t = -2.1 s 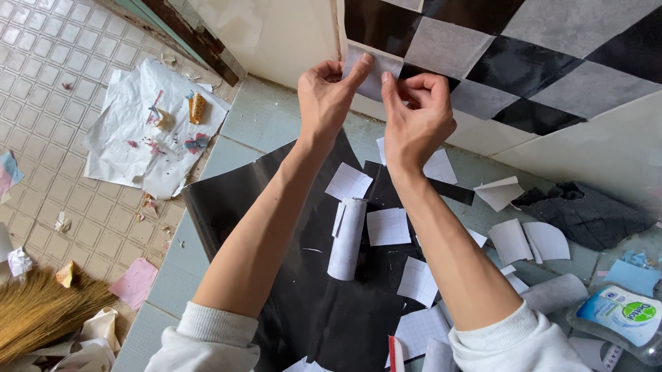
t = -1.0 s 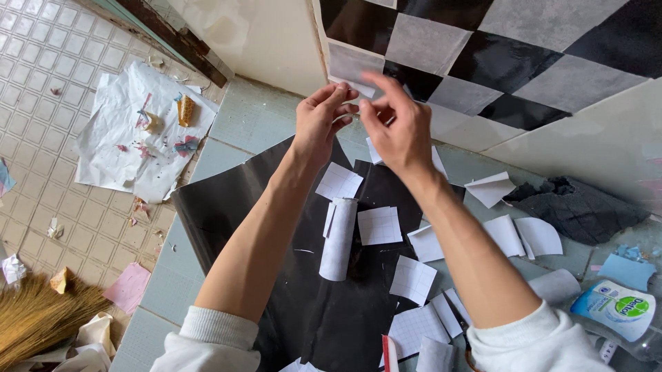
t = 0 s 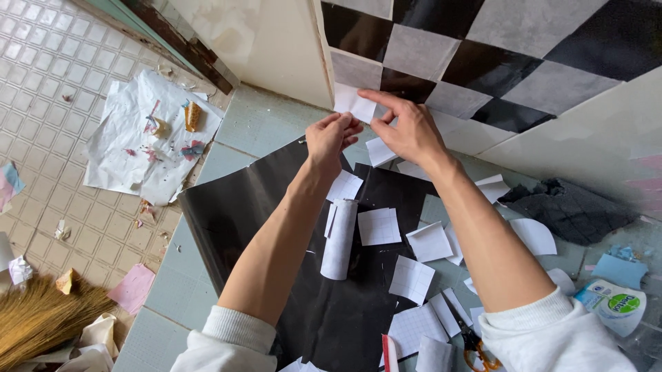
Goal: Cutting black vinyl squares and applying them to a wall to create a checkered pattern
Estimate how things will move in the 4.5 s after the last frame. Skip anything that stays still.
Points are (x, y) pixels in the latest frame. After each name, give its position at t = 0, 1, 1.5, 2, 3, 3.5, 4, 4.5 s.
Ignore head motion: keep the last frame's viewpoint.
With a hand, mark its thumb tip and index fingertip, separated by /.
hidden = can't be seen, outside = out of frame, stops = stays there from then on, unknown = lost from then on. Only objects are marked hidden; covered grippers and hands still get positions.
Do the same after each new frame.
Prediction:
white backing paper: (354, 102) (395, 201) (408, 285) (420, 287) hidden hidden hidden hidden
curled white paper strip: (434, 354) (434, 354) (434, 354) (434, 354) (434, 354) (432, 354) (462, 328) (472, 335)
left hand: (350, 113)/(354, 115) (383, 203)/(383, 204) (396, 272)/(397, 276) (378, 277)/(363, 247) (369, 280)/(349, 264) (362, 277)/(349, 283) (348, 284)/(323, 265) (340, 276)/(321, 258)
right hand: (376, 122)/(359, 92) (359, 124)/(367, 99) (418, 278)/(411, 263) (441, 291)/(437, 288) (487, 290)/(486, 279) (426, 361)/(434, 343) (458, 319)/(455, 309) (461, 321)/(462, 315)

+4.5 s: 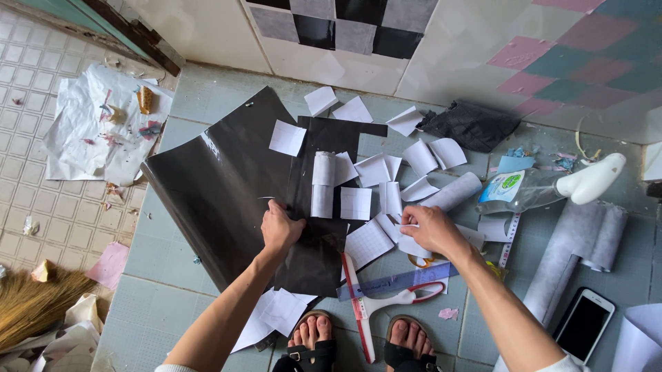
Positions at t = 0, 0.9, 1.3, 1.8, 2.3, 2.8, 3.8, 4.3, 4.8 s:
black vinyl square with white backing: (355, 204) (355, 204) (355, 204) (355, 204) (355, 204) (349, 191) (355, 205) (355, 195) (362, 191)
small grey vinyl roll: (323, 185) (302, 180) (277, 188) (273, 183) stops
white paper square: (344, 168) (344, 168) (344, 168) (344, 163) (309, 161) stops
curled white paper strip: (414, 242) (375, 243) (375, 243) (375, 243) (375, 243) (375, 243) hidden hidden hidden
folded white paper square: (371, 170) (369, 172) (380, 163) (377, 128) stops
creased white paper square: hidden hidden hidden hidden (415, 152) (402, 153) (408, 140) stops
left hand: (303, 222)/(283, 209) (309, 205)/(294, 202) (295, 210)/(259, 194) (336, 186)/(336, 167) (309, 175)/(305, 173) (350, 203)/(341, 173) (354, 210)/(357, 207) (363, 200)/(365, 191) (359, 206)/(363, 194)
right hand: (403, 231)/(404, 227) (369, 186)/(367, 160) (397, 157)/(397, 158) (397, 195)/(379, 184) (392, 176)/(414, 147) (388, 174)/(397, 174) (364, 205)/(365, 192) (360, 205)/(364, 190) (385, 191)/(387, 176)

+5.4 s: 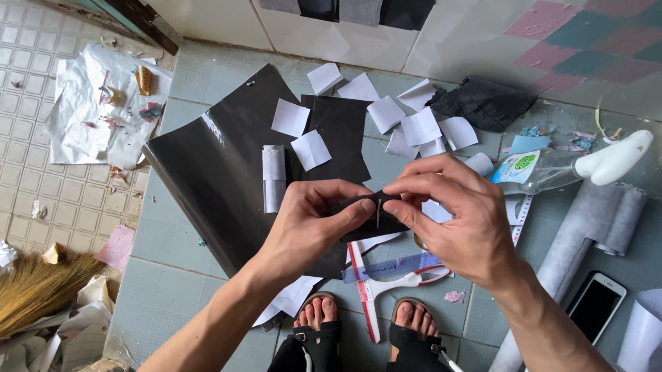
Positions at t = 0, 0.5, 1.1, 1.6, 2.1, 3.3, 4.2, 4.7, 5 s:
black vinyl square with white backing: (372, 215) (370, 208) (375, 212) (371, 194) (395, 173) (355, 201) (362, 199) (381, 204) (393, 215)
left hand: (372, 202)/(378, 209) (368, 193)/(375, 199) (364, 193)/(364, 184) (344, 174)/(338, 185) (376, 209)/(365, 210) (385, 223)/(392, 229) (387, 227)/(391, 218) (393, 230)/(391, 225) (398, 237)/(387, 218)
right hand: (384, 198)/(387, 188) (386, 207)/(390, 204) (420, 179)/(415, 151) (403, 214)/(411, 172) (420, 200)/(420, 171) (405, 223)/(392, 214) (409, 234)/(395, 227) (419, 240)/(398, 242) (412, 233)/(395, 229)

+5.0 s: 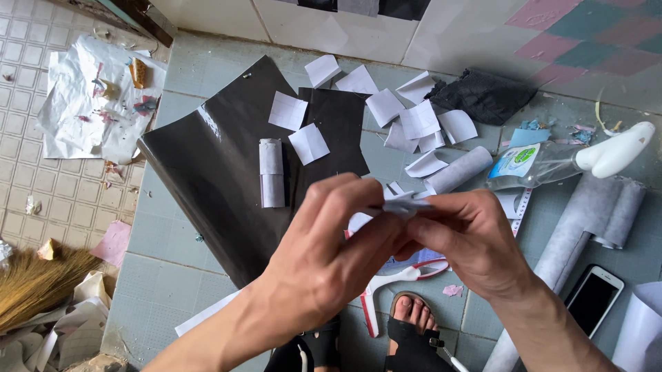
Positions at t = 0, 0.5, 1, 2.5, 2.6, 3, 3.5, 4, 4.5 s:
black vinyl square with white backing: (393, 208) (402, 217) (376, 193) (371, 196) (360, 186) (322, 151) (278, 52) (276, 31) (279, 26)
left hand: (398, 230)/(387, 211) (403, 236)/(395, 219) (382, 220)/(378, 219) (395, 229)/(387, 181) (367, 189)/(364, 181) (319, 133)/(321, 141) (282, 58)/(260, 26) (263, 15)/(262, 19) (266, 11)/(265, 19)
right hand: (412, 226)/(394, 222) (409, 231)/(398, 234) (413, 237)/(404, 235) (414, 203)/(400, 195) (400, 194)/(383, 182) (345, 132)/(330, 91) (292, 60)/(297, 61) (288, 18)/(289, 24) (289, 10)/(292, 21)

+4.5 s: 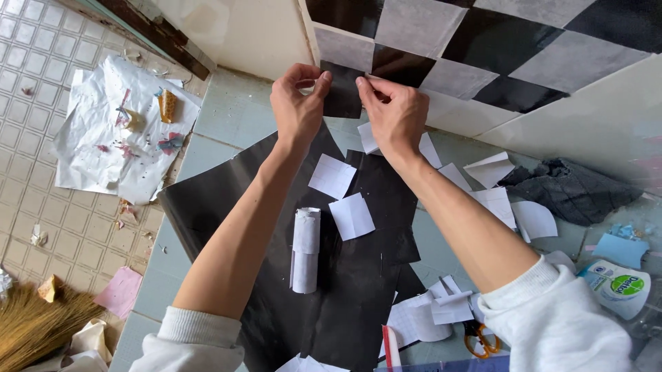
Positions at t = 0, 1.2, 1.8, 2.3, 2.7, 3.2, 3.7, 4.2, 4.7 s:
black vinyl square with white backing: (342, 91) (335, 105) (354, 110) (377, 143) (381, 162) (381, 165) (341, 129) (339, 100) (338, 95)
left hand: (328, 72)/(326, 78) (323, 100)/(326, 105) (343, 120)/(334, 118) (363, 146)/(359, 111) (380, 149)/(372, 138) (384, 149)/(374, 142) (346, 117)/(334, 109) (341, 91)/(318, 69) (328, 84)/(321, 79)
right hand: (360, 78)/(359, 87) (344, 95)/(342, 89) (360, 114)/(361, 105) (374, 138)/(370, 134) (361, 154)/(366, 112) (377, 148)/(381, 133) (371, 121)/(365, 111) (357, 93)/(358, 96) (353, 91)/(357, 91)

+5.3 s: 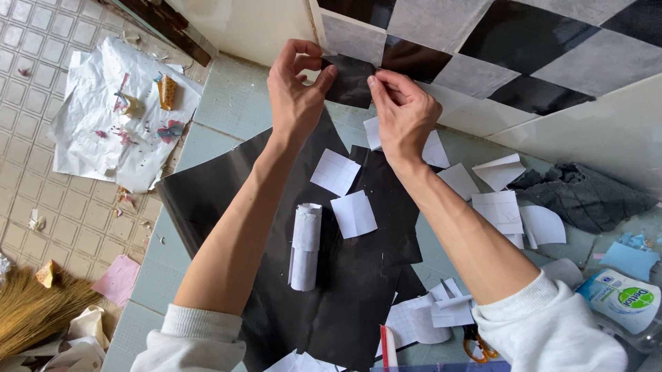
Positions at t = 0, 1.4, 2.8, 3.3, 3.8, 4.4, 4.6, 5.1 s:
left hand: (336, 68)/(319, 59) (361, 64)/(318, 69) (354, 62)/(316, 73) (361, 67)/(320, 72) (366, 74)/(323, 70) (354, 70)/(328, 75) (346, 64)/(324, 74) (349, 72)/(339, 82)
right hand: (370, 78)/(374, 76) (372, 77)/(374, 80) (363, 89)/(361, 95) (373, 85)/(370, 93) (376, 83)/(371, 88) (373, 92)/(368, 88) (374, 86)/(368, 91) (369, 112)/(364, 119)

